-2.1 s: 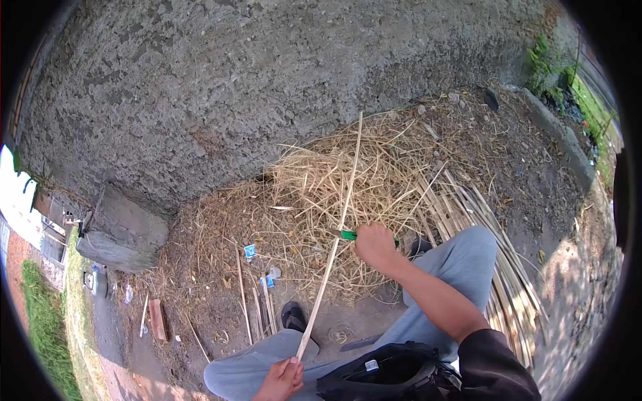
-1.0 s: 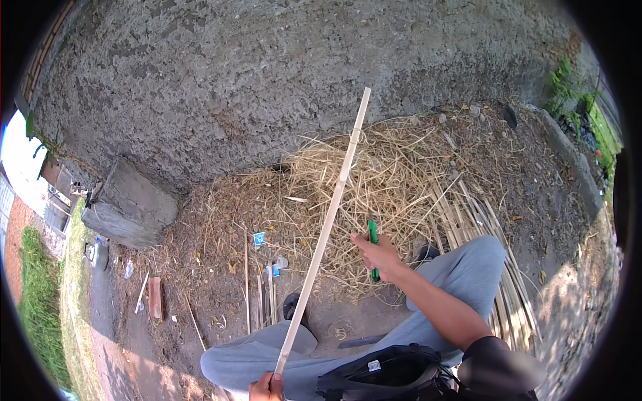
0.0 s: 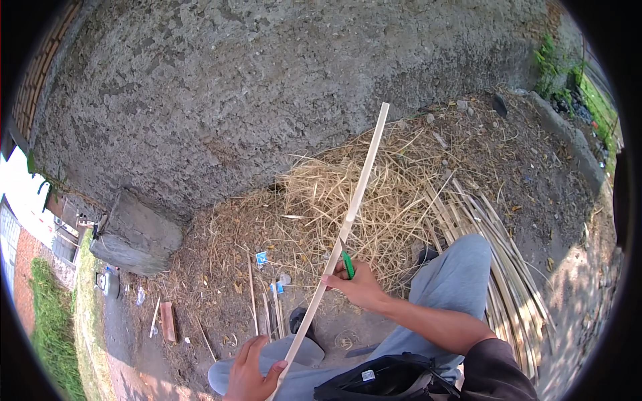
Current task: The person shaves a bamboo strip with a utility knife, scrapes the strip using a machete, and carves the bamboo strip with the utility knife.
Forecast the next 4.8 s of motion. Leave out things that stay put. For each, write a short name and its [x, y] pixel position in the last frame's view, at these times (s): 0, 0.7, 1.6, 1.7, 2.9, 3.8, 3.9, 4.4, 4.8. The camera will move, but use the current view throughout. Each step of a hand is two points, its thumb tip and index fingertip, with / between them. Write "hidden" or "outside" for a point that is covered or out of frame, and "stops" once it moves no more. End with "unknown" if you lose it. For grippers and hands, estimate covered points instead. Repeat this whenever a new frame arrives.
long bamboo strip: [333, 259] [315, 272] [321, 285] [320, 285] [323, 288] [335, 304] [334, 303] [335, 305] [335, 316]
green utility knife: [349, 266] [367, 249] [345, 286] [345, 286] [340, 286] [352, 276] [352, 274] [361, 257] [366, 256]
left hand: [285, 361]/[265, 339] [298, 326]/[310, 324] [314, 331]/[326, 333] [313, 328]/[325, 331] [319, 303]/[327, 321] [327, 312]/[335, 331] [326, 314]/[333, 332] [317, 343]/[318, 362] [302, 382]/[303, 378]
right hand: [325, 278]/[329, 277] [349, 254]/[356, 258] [346, 288]/[350, 285] [346, 289]/[348, 285] [340, 289]/[344, 286] [356, 278]/[359, 278] [358, 274]/[361, 274] [369, 256]/[371, 258] [373, 257]/[375, 258]

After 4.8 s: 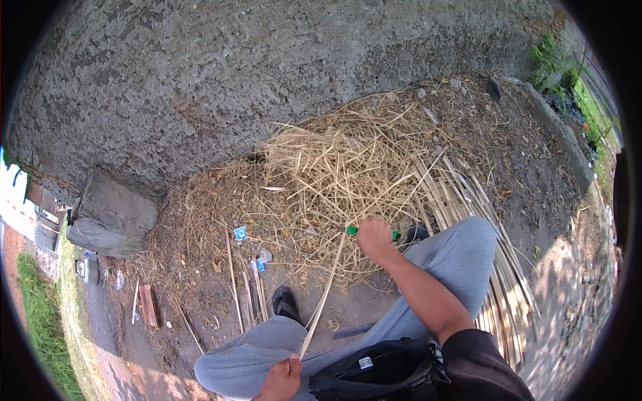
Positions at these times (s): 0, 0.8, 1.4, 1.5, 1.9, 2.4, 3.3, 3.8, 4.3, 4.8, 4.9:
long bamboo strip: [324, 297] [277, 262] [308, 254] [313, 257] [318, 260] [325, 273] [310, 274] [302, 281] stops
green utility knife: [356, 232] [353, 244] [350, 249] [352, 252] [339, 263] [345, 232] [380, 189] [324, 272] [323, 272] [325, 267] [324, 265]
left hand: [293, 370]/[293, 364] [270, 325]/[281, 335] [299, 288]/[312, 293] [305, 289]/[316, 296] [311, 286]/[323, 300] [318, 298]/[327, 315] [302, 306]/[311, 324] [292, 296]/[306, 311] [297, 291]/[311, 311] [315, 305]/[308, 311] [313, 303]/[308, 308]
right hand: [364, 233]/[365, 233] [355, 252]/[362, 249] [340, 252]/[348, 251] [341, 256]/[347, 255] [338, 267]/[339, 262] [352, 236]/[354, 237] [372, 199]/[382, 200] [326, 276]/[324, 269] [329, 274]/[331, 271] [330, 264]/[334, 264] [329, 262]/[334, 262]

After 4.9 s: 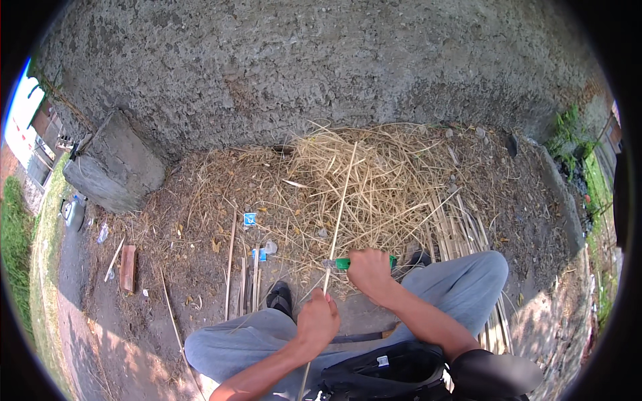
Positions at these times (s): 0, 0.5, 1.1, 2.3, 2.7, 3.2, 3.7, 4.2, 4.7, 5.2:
long bamboo strip: [328, 273] [354, 282] [325, 281] [340, 278] [339, 276] [313, 259] [323, 261] [321, 261] [353, 266] [333, 248]
green utility knife: [346, 264] [403, 199] [352, 272] [370, 221] [392, 178] [377, 262] [338, 275] [334, 265] [401, 197] [353, 262]
left hand: [331, 298]/[323, 302] [341, 322]/[330, 323] [333, 301]/[315, 308] [330, 308]/[326, 322] [326, 321]/[323, 328] [306, 294]/[305, 305] [312, 287]/[318, 301] [315, 290]/[317, 303] [336, 299]/[332, 311] [324, 277]/[323, 295]
right hand: [352, 262]/[356, 263] [409, 211]/[410, 210] [358, 275]/[356, 269] [378, 228]/[379, 228] [396, 189]/[400, 187] [392, 265]/[392, 261] [346, 275]/[344, 270] [342, 261]/[345, 262] [404, 209]/[405, 205] [351, 271]/[361, 257]

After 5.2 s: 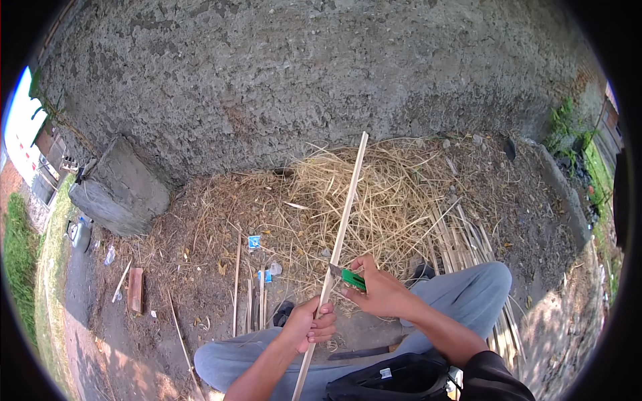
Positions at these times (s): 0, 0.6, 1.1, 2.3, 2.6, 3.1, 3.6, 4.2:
long bamboo strip: [332, 268] [323, 259] [327, 270] [336, 288] [339, 283] [337, 286] [333, 286] [360, 288]
green utility knife: [353, 280] [351, 273] [363, 275] [358, 290] [358, 292] [354, 291] [351, 287] [409, 227]
left hand: [325, 295]/[324, 313] [310, 289]/[330, 301] [318, 292]/[331, 304] [330, 297]/[337, 313] [331, 297]/[338, 313] [333, 302]/[338, 316] [330, 303]/[334, 316] [340, 320]/[341, 336]
right hand: [352, 289]/[360, 274] [351, 279]/[351, 261] [356, 279]/[357, 266] [356, 293]/[356, 287] [356, 296]/[358, 290] [353, 297]/[356, 292] [349, 291]/[354, 288] [407, 233]/[409, 238]

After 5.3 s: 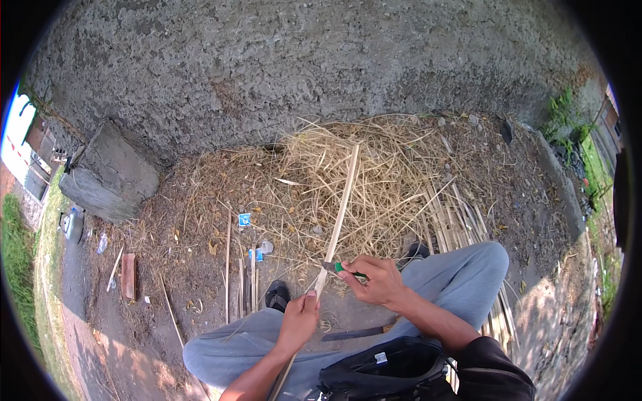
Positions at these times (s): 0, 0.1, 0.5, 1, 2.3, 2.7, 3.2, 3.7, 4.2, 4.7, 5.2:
long bamboo strip: [323, 274] [323, 274] [325, 272] [324, 276] [337, 287] [328, 290] [325, 290] [334, 277] [336, 279] [345, 277] [333, 276]
green utility knife: [346, 270] [346, 270] [348, 268] [344, 272] [388, 209] [385, 216] [384, 239] [381, 229] [394, 214] [385, 221] [346, 284]
left hand: [312, 292]/[317, 309] [314, 293]/[315, 307] [330, 298]/[320, 310] [322, 304]/[314, 313] [322, 329]/[311, 333] [315, 325]/[306, 332] [316, 310]/[313, 321] [322, 311]/[320, 322] [325, 314]/[326, 318] [330, 319]/[334, 316] [321, 308]/[333, 315]
right hand: [343, 275]/[348, 270] [342, 275]/[348, 270] [343, 273]/[347, 267] [341, 275]/[347, 271] [381, 209]/[387, 211] [382, 217]/[386, 219] [373, 248]/[379, 247] [377, 229]/[380, 228] [393, 215]/[393, 217] [381, 223]/[383, 224] [343, 288]/[347, 281]

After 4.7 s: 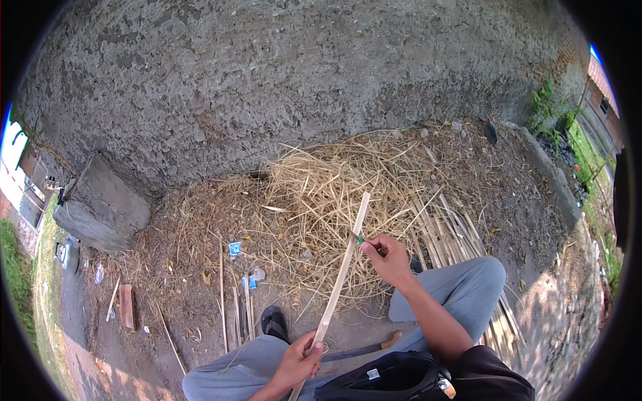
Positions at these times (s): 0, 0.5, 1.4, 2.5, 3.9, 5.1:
long bamboo strip: [332, 301] [321, 301] [316, 297] [319, 299] [316, 298] [318, 310]
green utility knife: [368, 244] [332, 308] [324, 316] [348, 232] [371, 274] [367, 282]
left hand: [321, 343]/[326, 339] [310, 333]/[323, 339] [307, 334]/[317, 350] [305, 347]/[309, 361] [304, 330]/[311, 345] [314, 330]/[318, 340]
right hand: [364, 245]/[367, 246] [329, 313]/[333, 306] [323, 322]/[328, 316] [343, 235]/[349, 233] [362, 279]/[367, 274] [362, 288]/[365, 282]

